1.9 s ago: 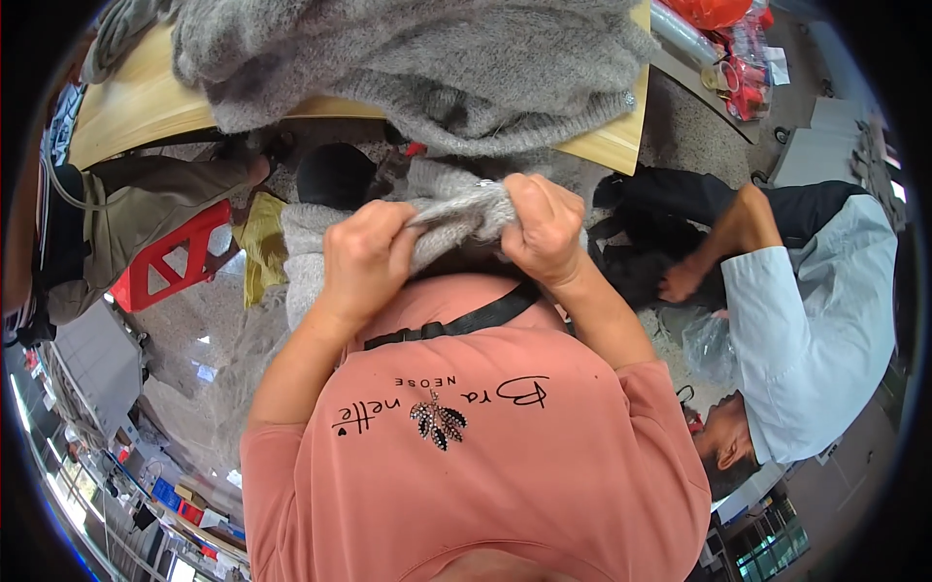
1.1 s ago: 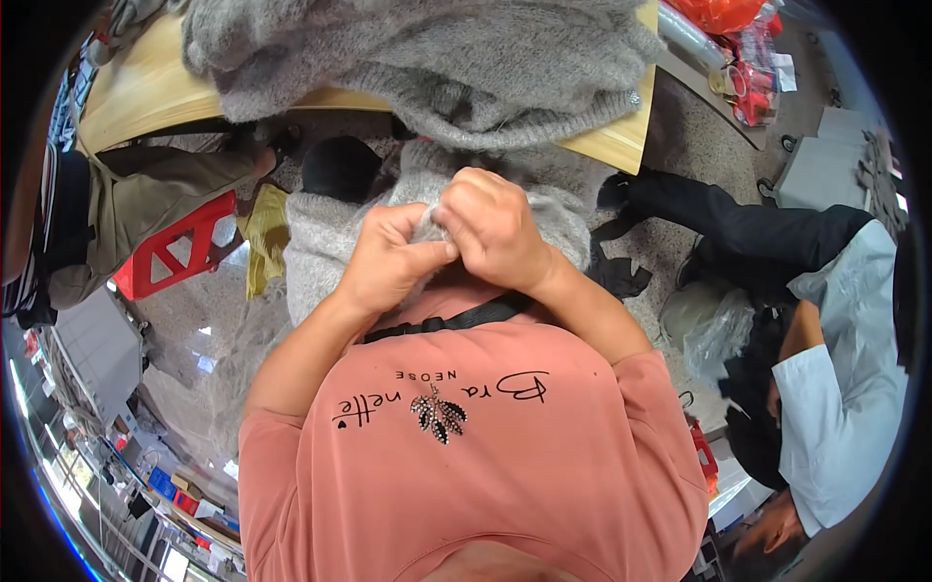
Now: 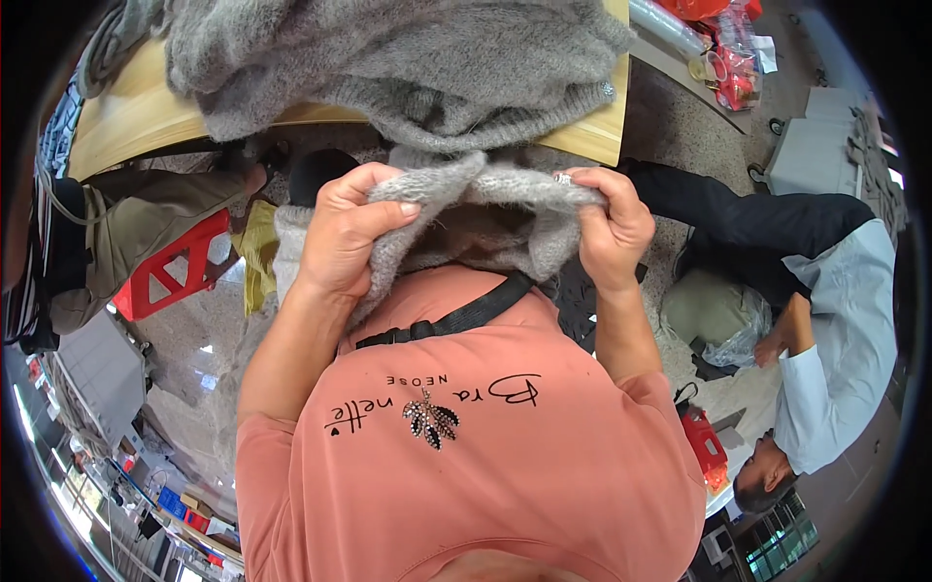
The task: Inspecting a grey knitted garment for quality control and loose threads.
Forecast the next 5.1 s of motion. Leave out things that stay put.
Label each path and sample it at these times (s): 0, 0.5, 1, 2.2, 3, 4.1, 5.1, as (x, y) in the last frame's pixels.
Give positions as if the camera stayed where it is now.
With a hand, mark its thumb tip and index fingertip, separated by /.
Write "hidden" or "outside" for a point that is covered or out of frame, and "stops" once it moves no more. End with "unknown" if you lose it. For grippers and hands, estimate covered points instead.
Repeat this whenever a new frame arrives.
grey knitted cardigan: (451, 186) (460, 196) (451, 200) (423, 190) (422, 213) (439, 194) (428, 219)
left hand: (413, 209)/(413, 185) (453, 209)/(457, 191) (452, 218)/(458, 206) (424, 220)/(425, 211) (428, 234)/(428, 229) (358, 196)/(364, 186) (386, 216)/(372, 189)
right hand: (575, 201)/(565, 181) (485, 252)/(474, 246) (479, 227)/(472, 219) (459, 211)/(449, 195) (462, 230)/(459, 198) (542, 236)/(532, 221) (487, 228)/(472, 205)

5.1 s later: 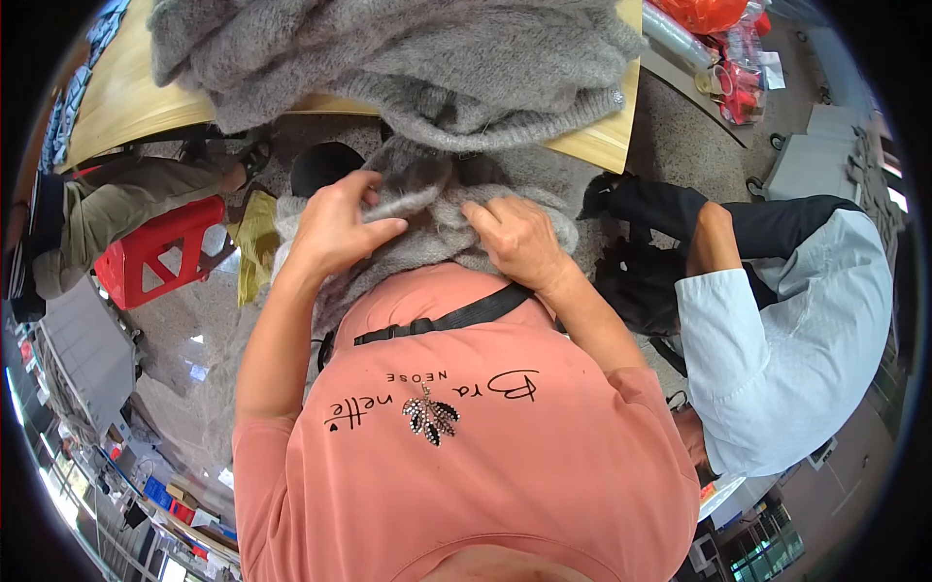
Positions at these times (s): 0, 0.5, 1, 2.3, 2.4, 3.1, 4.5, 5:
grey knitted cardigan: (430, 218) (413, 221) (417, 238) (437, 238) (437, 239) (416, 207) (444, 212) (470, 191)
left hand: (387, 213)/(374, 185) (409, 205)/(408, 214) (416, 222)/(419, 228) (430, 248)/(427, 232) (430, 251)/(428, 235) (432, 232)/(432, 229) (446, 221)/(452, 224) (414, 231)/(416, 217)
right hand: (488, 229)/(474, 206) (432, 238)/(434, 194) (427, 228)/(428, 232) (445, 214)/(440, 221) (444, 212)/(439, 219) (437, 222)/(438, 211) (474, 240)/(466, 230) (447, 246)/(446, 233)

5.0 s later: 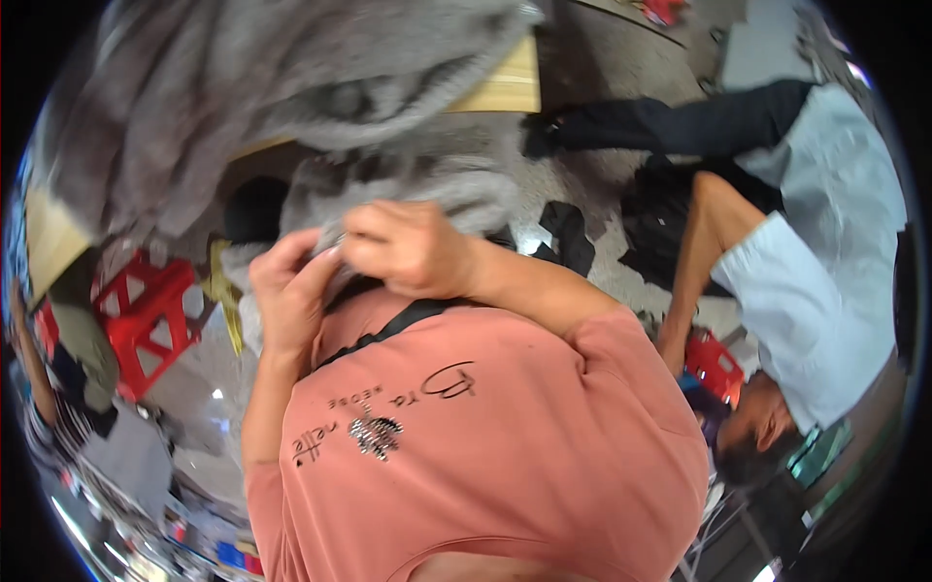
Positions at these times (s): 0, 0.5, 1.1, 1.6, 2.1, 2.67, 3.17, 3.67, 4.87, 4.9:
grey knitted cardigan: (379, 192) (414, 187) (399, 184) (361, 217) (353, 222) (367, 223) (359, 242) (386, 229) (340, 232) (342, 231)
left hand: (337, 251)/(337, 236) (321, 254)/(319, 239) (317, 256)/(318, 244) (330, 248)/(334, 243) (323, 237)/(330, 229) (337, 235)/(335, 234) outside (356, 215)/(353, 187) (366, 263)/(364, 252) (370, 261)/(368, 254)
right hand: (372, 257)/(364, 246) (354, 256)/(362, 249) (352, 251)/(355, 243) (364, 244)/(358, 238) (364, 232)/(357, 232) (396, 199)/(389, 191) (435, 191)/(430, 181) (441, 199)/(431, 189) (365, 246)/(369, 247) (365, 246)/(368, 246)

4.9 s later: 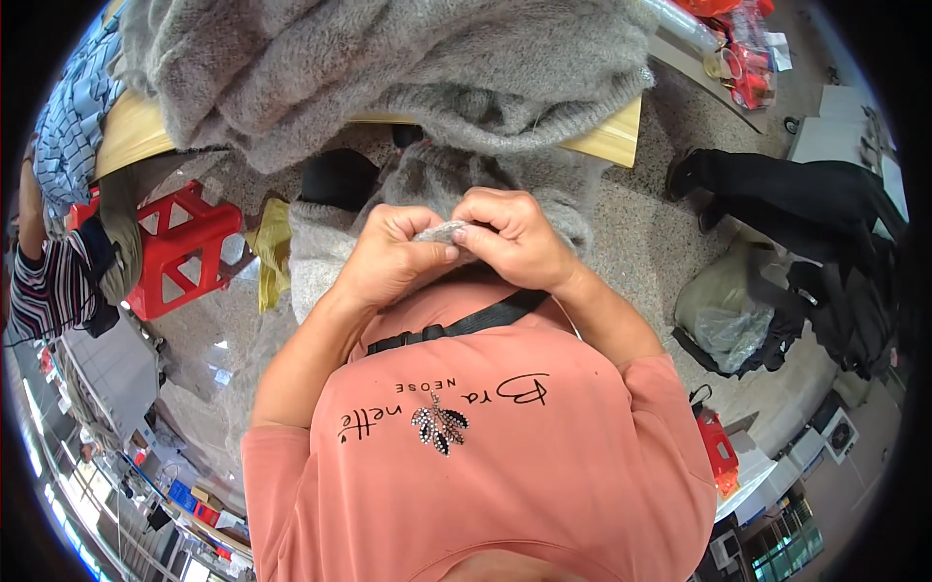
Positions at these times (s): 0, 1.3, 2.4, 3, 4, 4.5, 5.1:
grey knitted cardigan: (440, 215) (483, 223) (442, 213) (442, 205) (418, 210) (295, 225) (195, 525)
left hand: (458, 251)/(457, 244) (474, 212)/(472, 211) (430, 220)/(432, 213) (433, 223)/(438, 216) (370, 163)/(390, 177) (169, 303)/(164, 286) outside
right hand: (458, 235)/(460, 237) (519, 261)/(512, 254) (452, 220)/(442, 211) (454, 223)/(453, 217) (431, 287)/(409, 287) (463, 262)/(447, 248) (441, 226)/(439, 229)

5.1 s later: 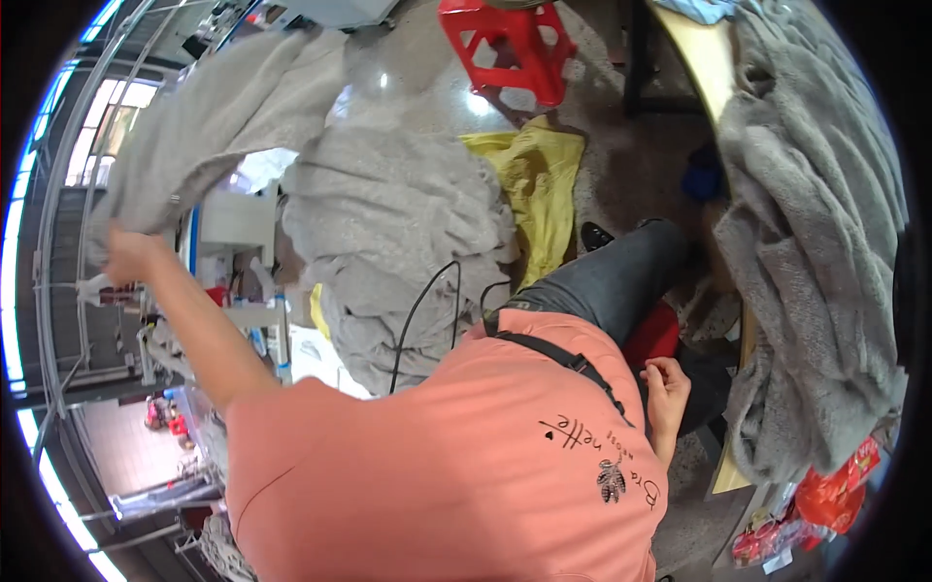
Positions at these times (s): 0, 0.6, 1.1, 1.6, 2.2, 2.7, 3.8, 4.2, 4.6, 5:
grey knitted cardigan: hidden (830, 248) (858, 266) (711, 241) (692, 302) (656, 324) (679, 368) (638, 342) (652, 345) (686, 563)
left hand: (123, 210)/(120, 240) (704, 223)/(733, 179) (852, 260)/(838, 266) (665, 364)/(694, 352) (787, 135)/(794, 147) (642, 351)/(617, 306) (735, 324)/(729, 319) (583, 294)/(607, 254) (599, 227)/(613, 217) (836, 378)/(873, 375)
right hand: (651, 367)/(647, 364) (644, 380)/(644, 377) (669, 393)/(667, 380) (713, 388)/(707, 381) (703, 468)/(707, 462) (673, 492)/(674, 485) (645, 465)/(654, 465) (640, 465)/(654, 458) (671, 477)/(684, 466) unknown

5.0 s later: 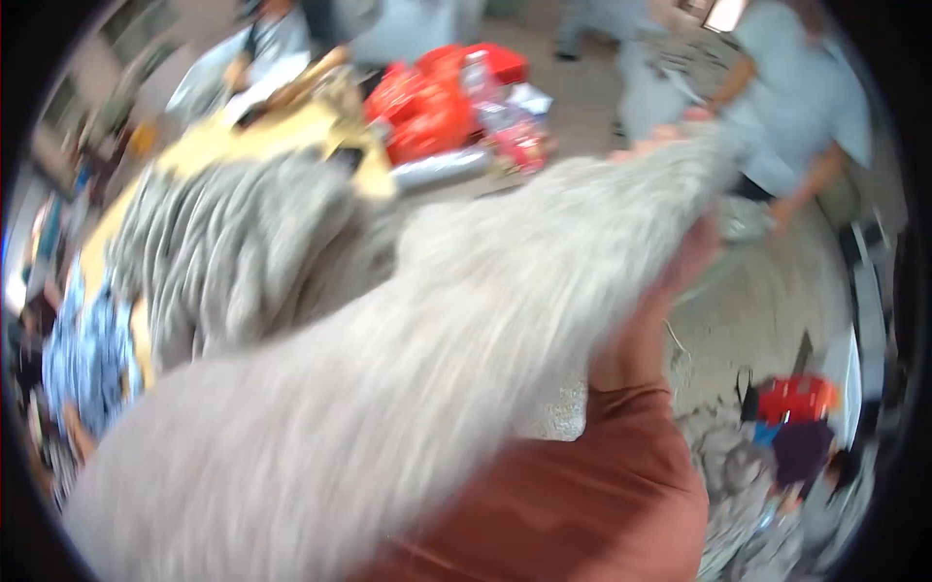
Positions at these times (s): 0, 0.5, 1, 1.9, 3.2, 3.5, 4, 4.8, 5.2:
grey knitted cardigan: (408, 364) (404, 361) (384, 369) (376, 387) (406, 375) (402, 372) (403, 376) (411, 361) (363, 389)
left hand: (191, 376)/(180, 327) (227, 268)/(225, 230) (266, 367)/(262, 346) (307, 433)/(307, 426) (322, 446)/(311, 427) (332, 445)/(323, 429) (312, 435)/(306, 426) (183, 219)/(188, 108) (136, 231)/(109, 138)
right hand: (694, 187)/(668, 134) (428, 392)/(421, 376) (418, 377)/(419, 362) (421, 377)/(420, 365) (379, 422)/(376, 405) (380, 421)/(377, 403) (380, 417)/(380, 403) (389, 407)/(394, 395) (393, 401)/(398, 388)

